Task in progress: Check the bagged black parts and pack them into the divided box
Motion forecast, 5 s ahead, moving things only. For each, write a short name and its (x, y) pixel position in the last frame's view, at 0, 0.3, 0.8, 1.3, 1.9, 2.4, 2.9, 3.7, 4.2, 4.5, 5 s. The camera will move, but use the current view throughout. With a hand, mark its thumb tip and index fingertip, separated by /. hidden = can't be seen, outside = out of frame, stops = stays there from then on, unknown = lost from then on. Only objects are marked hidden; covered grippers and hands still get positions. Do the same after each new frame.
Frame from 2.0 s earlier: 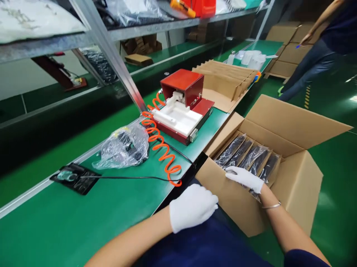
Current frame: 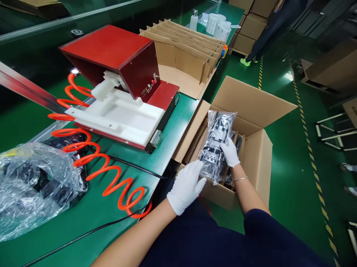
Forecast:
black part in clear plastic bag: (215, 146) (218, 142) (206, 151) (206, 150) (204, 149) (199, 153) (198, 151) (214, 151) (214, 152) (213, 152) (211, 155)
left hand: (203, 177)/(203, 163) (196, 169)/(189, 155) (196, 171)/(196, 164) (198, 170)/(197, 164) (199, 170)/(194, 174) (196, 170)/(190, 171) (196, 168)/(191, 171) (200, 173)/(198, 168) (201, 173)/(200, 170) (202, 173)/(198, 172) (201, 173)/(198, 166)
right hand: (220, 143)/(221, 134) (223, 143)/(226, 134) (219, 149)/(212, 139) (221, 154)/(209, 144) (224, 145)/(209, 141) (204, 146)/(207, 146) (207, 143)/(209, 141) (229, 134)/(224, 123) (230, 135)/(225, 123) (231, 136)/(231, 120) (217, 141)/(214, 132)

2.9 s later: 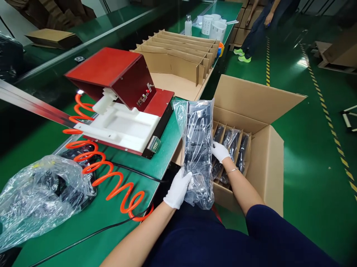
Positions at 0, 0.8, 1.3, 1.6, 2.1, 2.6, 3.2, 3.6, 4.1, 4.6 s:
black part in clear plastic bag: (199, 154) (211, 153) (212, 154) (210, 154) (209, 157) (205, 154) stops
left hand: (194, 172)/(190, 174) (198, 176)/(198, 171) (199, 176)/(199, 173) (200, 176)/(198, 175) (199, 176)/(197, 169) (196, 174)/(195, 167) (197, 175)/(196, 176) (196, 175)/(196, 169) stops
right hand: (209, 145)/(211, 143) (222, 136)/(218, 124) (223, 136)/(219, 124) (224, 137)/(224, 120) (212, 143)/(209, 134) (213, 151)/(209, 139) (215, 151)/(209, 140) stops

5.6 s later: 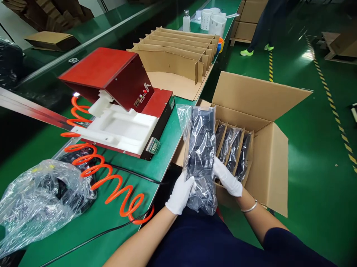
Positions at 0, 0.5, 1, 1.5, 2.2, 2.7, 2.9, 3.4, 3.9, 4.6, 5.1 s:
black part in clear plastic bag: (201, 157) (206, 156) (205, 156) (200, 157) (205, 154) (205, 151) (204, 152) (201, 153) (193, 156) (170, 165) (174, 175)
black part in clear plastic bag: (219, 136) (219, 136) (219, 136) (219, 136) (219, 136) (219, 136) (219, 136) (219, 136) (219, 136) (219, 136) (213, 144)
left hand: (196, 177)/(194, 179) (196, 177)/(196, 169) (197, 177)/(197, 168) (197, 177)/(197, 172) (197, 178)/(196, 173) (197, 178)/(196, 174) (197, 178)/(195, 173) (200, 176)/(199, 172) (200, 179)/(202, 174) (201, 184)/(206, 180) (201, 183)/(206, 179)
right hand: (211, 164)/(204, 153) (203, 177)/(201, 163) (204, 177)/(201, 164) (203, 175)/(201, 163) (202, 179)/(200, 165) (202, 179)/(202, 164) (202, 179)/(202, 163) (204, 176)/(204, 161) (219, 147)/(221, 141) (197, 154)/(203, 152) (205, 147)/(211, 145)

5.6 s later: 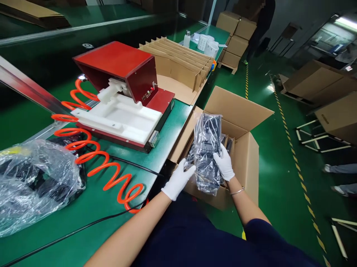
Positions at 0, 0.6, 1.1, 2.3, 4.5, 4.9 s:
black part in clear plastic bag: (208, 154) (198, 162) (199, 161) (211, 150) hidden hidden
right hand: (213, 153)/(218, 142) (208, 135)/(206, 129) (208, 140)/(203, 130) (215, 157)/(214, 148) unknown

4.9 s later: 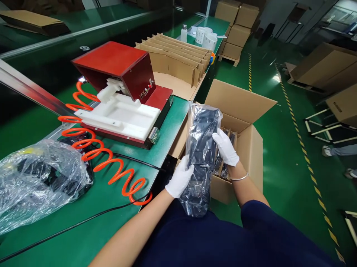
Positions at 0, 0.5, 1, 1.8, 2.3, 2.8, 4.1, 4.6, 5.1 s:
black part in clear plastic bag: (200, 159) (197, 157) (192, 155) (195, 155) (221, 148) (225, 142) hidden (213, 150) (213, 150)
black part in clear plastic bag: (220, 141) (220, 141) (220, 141) (220, 141) (220, 141) (220, 141) (220, 141) (220, 141) (221, 151)
left hand: (194, 165)/(195, 156) (193, 162)/(191, 152) (185, 152)/(189, 147) (191, 158)/(189, 148) (197, 166)/(195, 158) (198, 167)/(197, 160) (199, 170)/(198, 162) stops
right hand: (212, 132)/(207, 126) (205, 146)/(203, 127) (202, 163)/(201, 136) (202, 164)/(197, 148) (222, 150)/(225, 142) (223, 149)/(224, 143) unknown

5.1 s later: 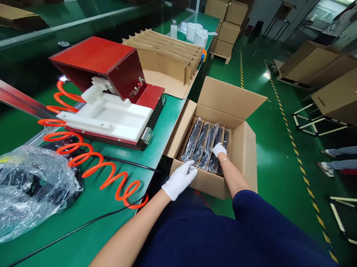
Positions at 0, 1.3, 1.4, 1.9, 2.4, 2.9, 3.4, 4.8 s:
black part in clear plastic bag: (216, 149) (196, 159) (195, 159) (191, 162) (192, 158) (231, 139) (221, 149) (219, 134)
black part in clear plastic bag: (225, 146) (225, 146) (225, 146) (225, 146) (225, 146) hidden hidden (198, 155)
left hand: (195, 170)/(194, 163) (192, 165)/(192, 153) (193, 164)/(191, 153) (185, 155)/(184, 143) (183, 153)/(182, 143) (196, 166)/(190, 154) (198, 168)/(193, 159) (192, 161)/(185, 145)
right hand: (212, 148)/(217, 146) (203, 130)/(201, 124) (204, 134)/(200, 125) (201, 162)/(195, 137) (204, 163)/(192, 147) (230, 146)/(237, 132) (222, 152)/(227, 141) (207, 152)/(207, 139)

